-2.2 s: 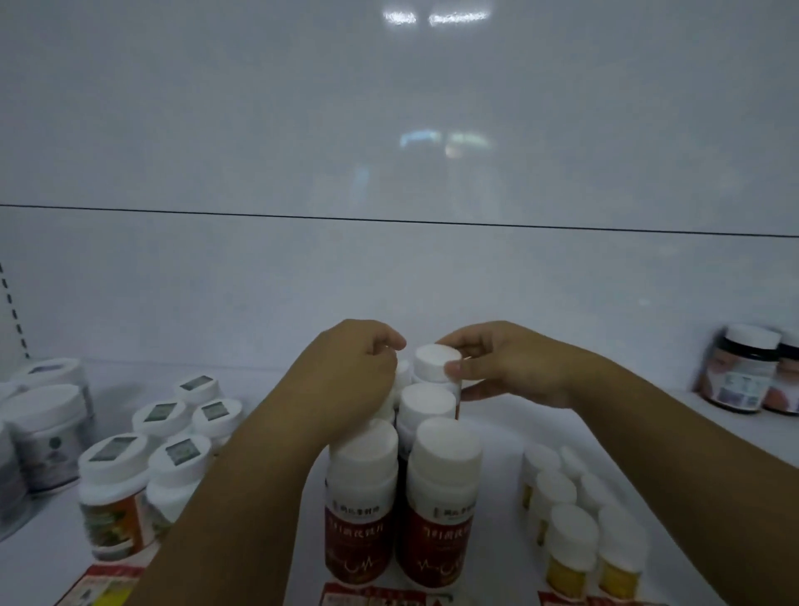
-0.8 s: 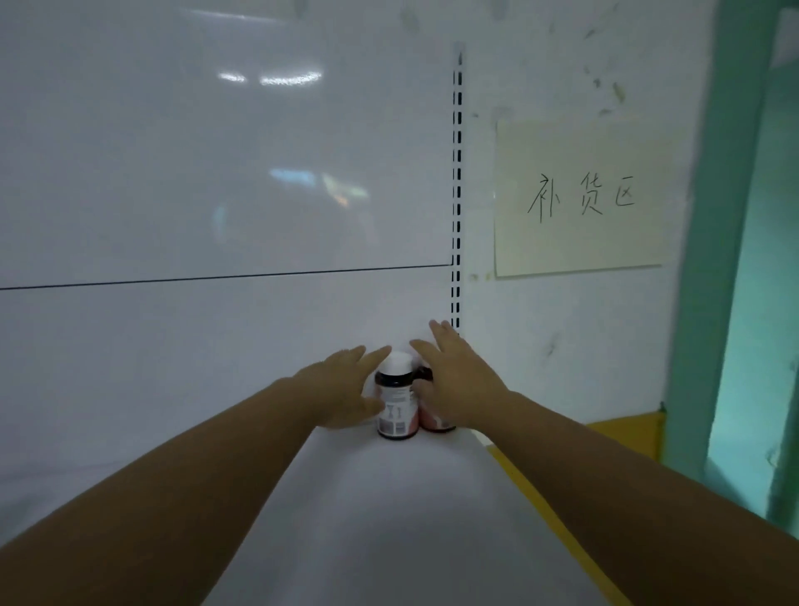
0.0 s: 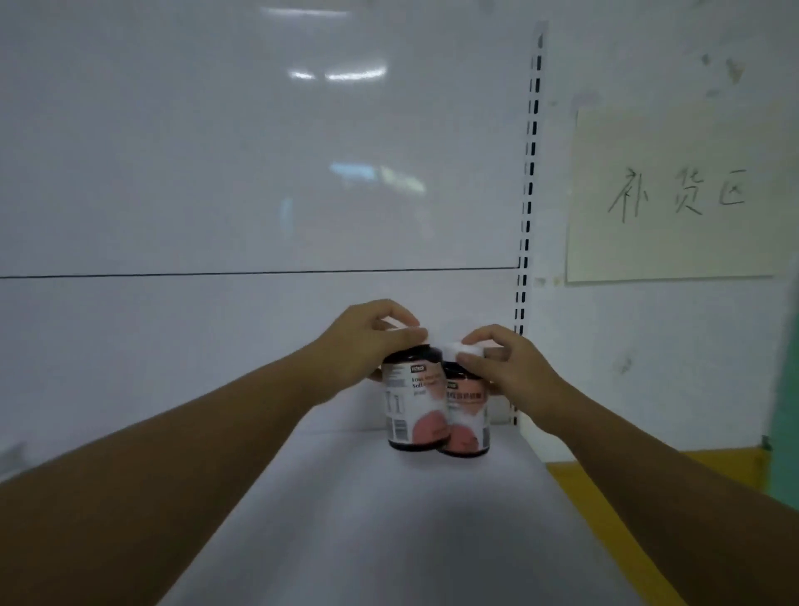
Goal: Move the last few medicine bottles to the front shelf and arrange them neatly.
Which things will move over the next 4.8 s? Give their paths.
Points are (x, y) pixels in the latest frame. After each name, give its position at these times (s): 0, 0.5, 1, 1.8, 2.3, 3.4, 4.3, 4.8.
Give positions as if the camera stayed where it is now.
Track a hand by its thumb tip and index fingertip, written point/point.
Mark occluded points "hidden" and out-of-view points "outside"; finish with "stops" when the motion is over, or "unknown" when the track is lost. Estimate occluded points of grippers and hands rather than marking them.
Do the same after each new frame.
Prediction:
dark bottle with pink-and-white label and white cap: (416, 394) outside hidden outside outside outside outside outside
dark bottle with pink-and-white label and white cap: (466, 402) outside hidden outside outside outside stops

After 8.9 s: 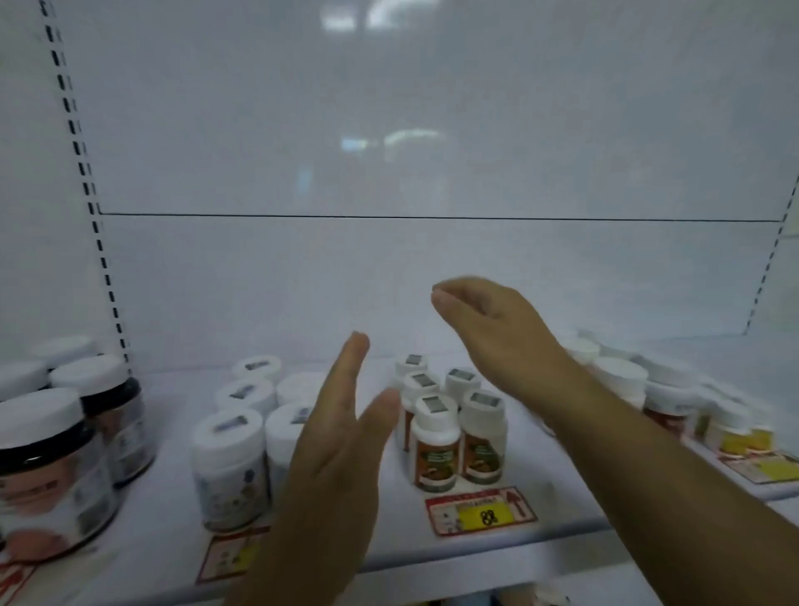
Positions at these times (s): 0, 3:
left hand: (396, 382)/(370, 330) (547, 342)/(533, 357)
right hand: (434, 288)/(425, 281) (664, 311)/(628, 322)

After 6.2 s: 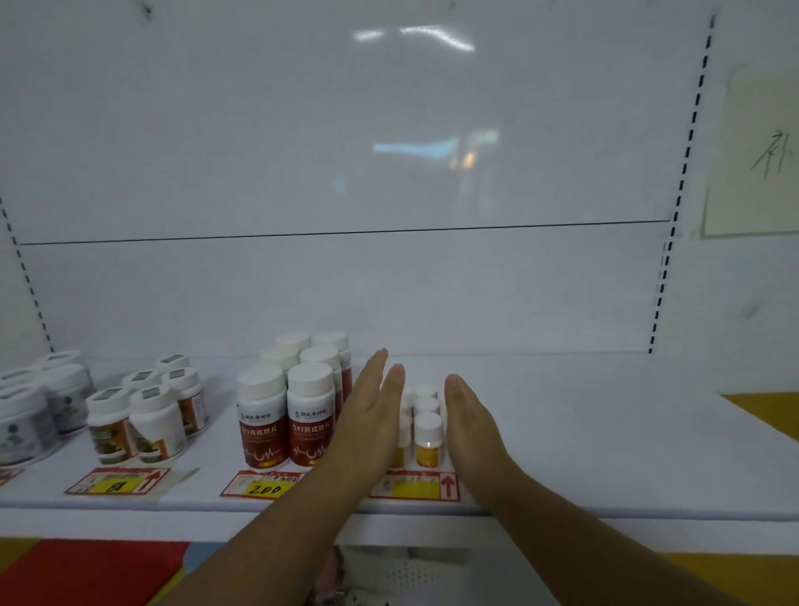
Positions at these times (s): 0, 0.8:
left hand: (401, 365)/(390, 340) (398, 432)/(383, 387)
right hand: (447, 373)/(445, 375) (421, 407)/(414, 408)

